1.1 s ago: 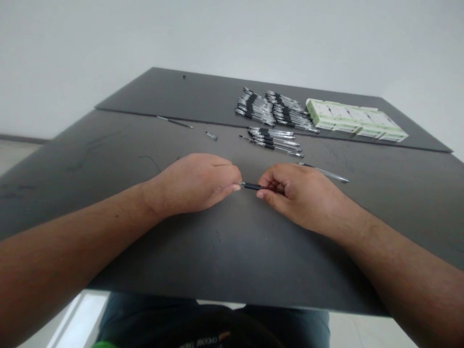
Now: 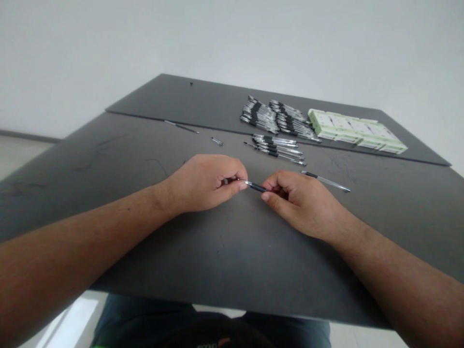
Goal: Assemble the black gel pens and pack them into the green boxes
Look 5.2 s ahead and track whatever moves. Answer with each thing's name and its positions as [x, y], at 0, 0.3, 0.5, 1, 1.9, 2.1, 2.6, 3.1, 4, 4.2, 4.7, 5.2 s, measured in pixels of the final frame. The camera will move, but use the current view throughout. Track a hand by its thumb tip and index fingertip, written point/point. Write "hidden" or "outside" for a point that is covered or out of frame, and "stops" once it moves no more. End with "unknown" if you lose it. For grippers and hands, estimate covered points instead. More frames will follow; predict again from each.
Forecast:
black gel pen: [259, 189] [257, 192] [257, 192] [256, 190] [255, 188] [253, 190] [243, 217] [257, 192] [261, 184] [262, 183] stops
clear pen cap with black clip: [217, 141] [217, 141] [217, 141] [217, 141] [221, 146] [222, 146] [234, 164] [233, 161] [239, 170] [241, 172] [245, 174] [248, 173]
left hand: [243, 183]/[241, 185] [241, 185]/[240, 190] [240, 184]/[240, 189] [238, 187]/[238, 185] [217, 144]/[223, 145] [218, 147]/[222, 147] [236, 161]/[231, 154] [237, 165]/[229, 157] [248, 178]/[241, 170] [248, 180]/[243, 171] [249, 179]/[244, 170] [248, 174]/[242, 169]
right hand: [266, 194]/[265, 196] [263, 197]/[264, 204] [261, 198]/[263, 204] [261, 197]/[263, 202] [260, 194]/[259, 196] [258, 195]/[256, 197] [249, 220]/[246, 221] [264, 196]/[260, 197] [267, 188]/[264, 190] stops

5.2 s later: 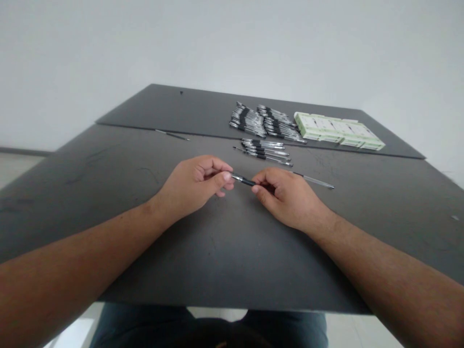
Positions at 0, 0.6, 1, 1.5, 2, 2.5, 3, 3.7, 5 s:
black gel pen: [250, 183] [251, 185] [253, 180] [291, 148] [262, 163] [253, 159] hidden hidden hidden
clear pen barrel with black grip: [313, 180] [313, 180] [313, 180] [313, 180] hidden hidden hidden hidden [277, 178]
clear pen cap with black clip: [234, 177] [235, 180] [235, 172] [280, 145] [249, 160] hidden hidden hidden hidden
clear pen cap with black clip: [239, 149] [239, 149] [239, 149] [239, 149] [239, 149] [239, 149] [231, 152] [236, 190] [236, 190]
left hand: [236, 177]/[231, 173] [239, 179]/[230, 181] [234, 168]/[230, 171] [228, 175]/[228, 173] [228, 181]/[230, 181] [230, 184]/[233, 185] [233, 187]/[235, 191] [225, 176]/[227, 181] [225, 181]/[226, 179]
right hand: [255, 187]/[253, 189] [255, 188]/[254, 191] [259, 184]/[256, 185] [293, 154]/[288, 153] [270, 165]/[266, 164] [259, 152]/[256, 151] [237, 152]/[238, 153] [260, 181]/[256, 177] [283, 179]/[279, 179]

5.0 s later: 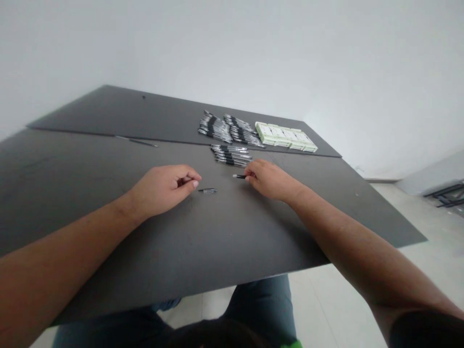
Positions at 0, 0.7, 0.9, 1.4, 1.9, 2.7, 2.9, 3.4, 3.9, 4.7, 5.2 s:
clear pen barrel with black grip: [243, 177] [231, 174] [230, 172] [230, 175] [231, 173] [228, 178] [228, 178] [229, 178] [229, 178] [224, 183] [226, 178]
thin black ink refill: [136, 141] [136, 141] [142, 143] [162, 149] [195, 158] [196, 159] [197, 160] [197, 161] [196, 161] [214, 180] hidden
left hand: [197, 183]/[199, 182] [176, 174]/[180, 175] [149, 149]/[154, 151] [154, 146]/[157, 149] [183, 136]/[176, 136] [173, 136]/[166, 140] [173, 136]/[166, 140] [173, 137]/[166, 141] [173, 137]/[166, 142] [212, 180]/[211, 179] [205, 187]/[207, 175]
right hand: [249, 178]/[246, 178] [235, 177]/[233, 176] [234, 176]/[232, 176] [233, 179]/[231, 178] [233, 177]/[224, 175] [232, 180]/[226, 180] [232, 180]/[225, 180] [232, 180]/[225, 180] [232, 180]/[225, 180] [229, 185]/[222, 185] [231, 182]/[225, 183]

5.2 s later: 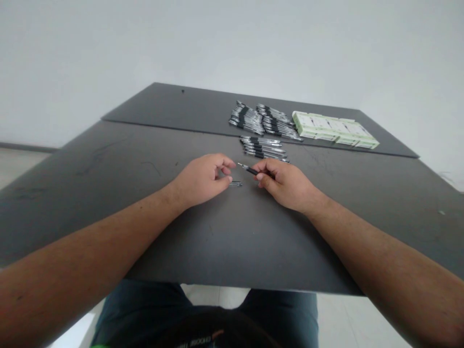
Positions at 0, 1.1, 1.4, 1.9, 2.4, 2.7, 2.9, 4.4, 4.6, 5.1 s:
clear pen barrel with black grip: [253, 171] [253, 173] [254, 172] [252, 174] [251, 176] [250, 177] [250, 178] [258, 167] [266, 162] [263, 160]
clear pen cap with black clip: [236, 184] [228, 173] [224, 159] [235, 167] [240, 173] [239, 174] [239, 175] [245, 163] [254, 159] hidden
left hand: [230, 179]/[234, 167] [231, 176]/[234, 173] [230, 156]/[222, 152] [239, 164]/[228, 159] [242, 172]/[232, 169] [241, 174]/[232, 171] [239, 175]/[232, 172] [233, 169]/[230, 163] [234, 173]/[231, 166] [234, 177]/[232, 172]
right hand: [259, 176]/[251, 177] [259, 178]/[252, 178] [260, 176]/[252, 176] [259, 179]/[252, 180] [257, 181]/[249, 181] [257, 181]/[248, 181] [256, 181]/[247, 181] [268, 171]/[257, 168] [277, 167]/[264, 162] [270, 164]/[265, 159]

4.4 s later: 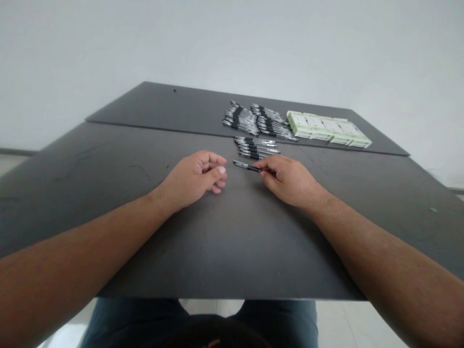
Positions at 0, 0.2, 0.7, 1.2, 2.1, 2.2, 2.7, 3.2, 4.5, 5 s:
clear pen barrel with black grip: [254, 168] [263, 162] [260, 160] [261, 160] [251, 173] [248, 174] [242, 173] [241, 172] [250, 169] [246, 173]
clear pen cap with black clip: [240, 164] [249, 160] hidden hidden [234, 173] [233, 174] [232, 175] [233, 175] [235, 171] [232, 173]
left hand: [227, 171]/[224, 165] [229, 175]/[225, 168] [229, 179]/[227, 174] [228, 181]/[227, 177] [227, 173]/[229, 172] [227, 173]/[228, 174] [226, 177]/[229, 174] [228, 176]/[229, 174] [228, 175]/[230, 167] [229, 177]/[229, 174]
right hand: [263, 173]/[252, 169] [272, 167]/[259, 162] [266, 164]/[260, 160] [265, 166]/[260, 166] [256, 175]/[252, 175] [256, 177]/[252, 176] [257, 178]/[250, 176] [258, 178]/[251, 176] [262, 175]/[256, 172] [257, 178]/[251, 178]

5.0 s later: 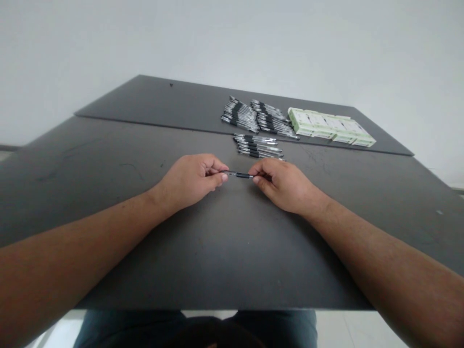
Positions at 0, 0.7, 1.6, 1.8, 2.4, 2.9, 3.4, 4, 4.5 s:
clear pen barrel with black grip: [245, 175] [248, 173] [259, 158] [265, 159] stops
clear pen cap with black clip: [231, 173] [230, 170] [241, 156] hidden hidden hidden hidden hidden hidden
left hand: [227, 177]/[227, 173] [228, 178]/[228, 165] [225, 177]/[227, 166] [225, 178]/[228, 169] [225, 180]/[230, 178] [225, 183]/[231, 179] [225, 191]/[234, 183] [225, 196]/[236, 185] [225, 195]/[236, 185]
right hand: [257, 178]/[251, 178] [258, 177]/[252, 175] [264, 164]/[260, 160] [263, 165]/[260, 163] [253, 197]/[260, 197] [253, 200]/[270, 200] [251, 199]/[266, 201] [251, 195]/[259, 199] [251, 198]/[267, 201]

